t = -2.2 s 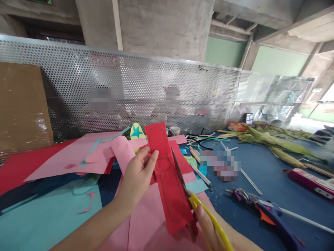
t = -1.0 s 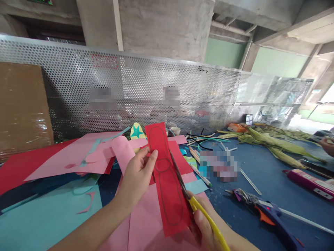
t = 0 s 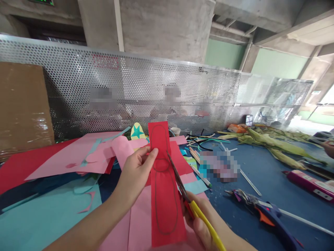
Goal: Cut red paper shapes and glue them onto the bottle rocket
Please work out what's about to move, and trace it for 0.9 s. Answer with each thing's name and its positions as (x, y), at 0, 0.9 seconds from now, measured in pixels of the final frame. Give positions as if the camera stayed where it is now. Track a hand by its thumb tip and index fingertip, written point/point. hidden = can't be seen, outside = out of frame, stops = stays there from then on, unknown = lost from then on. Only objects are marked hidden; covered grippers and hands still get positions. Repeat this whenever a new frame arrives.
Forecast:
left hand: (159, 148)/(157, 158) (156, 148)/(157, 149)

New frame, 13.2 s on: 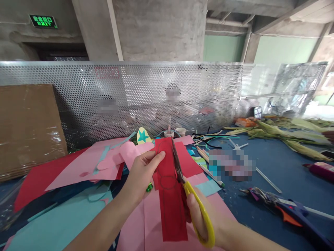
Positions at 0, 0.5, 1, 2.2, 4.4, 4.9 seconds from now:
left hand: (168, 152)/(167, 162) (170, 155)/(168, 166) (169, 154)/(169, 163) (160, 148)/(158, 157) (163, 156)/(162, 161) (152, 160)/(152, 154)

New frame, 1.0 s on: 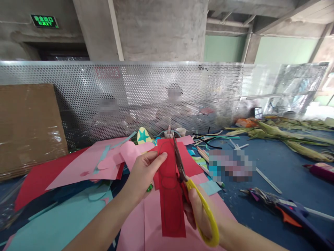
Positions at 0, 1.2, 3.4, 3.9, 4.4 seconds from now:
left hand: (170, 154)/(169, 163) (160, 148)/(158, 157) (164, 155)/(162, 161) (152, 159)/(152, 154) (146, 153)/(146, 150)

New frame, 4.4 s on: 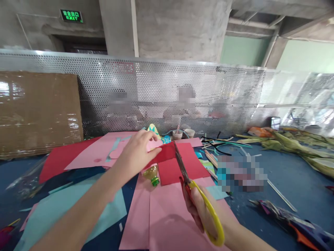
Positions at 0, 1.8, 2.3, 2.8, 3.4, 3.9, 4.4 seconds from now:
left hand: (158, 147)/(158, 145) (188, 156)/(182, 161) (187, 155)/(182, 159) (187, 155)/(181, 159) (183, 152)/(180, 156) (181, 152)/(177, 157) (174, 141)/(172, 149)

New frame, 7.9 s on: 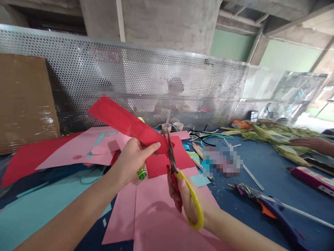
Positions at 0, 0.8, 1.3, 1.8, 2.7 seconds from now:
left hand: (164, 143)/(160, 147) (159, 141)/(152, 131) (159, 141)/(150, 128) (158, 141)/(151, 131) (156, 136)/(153, 130)

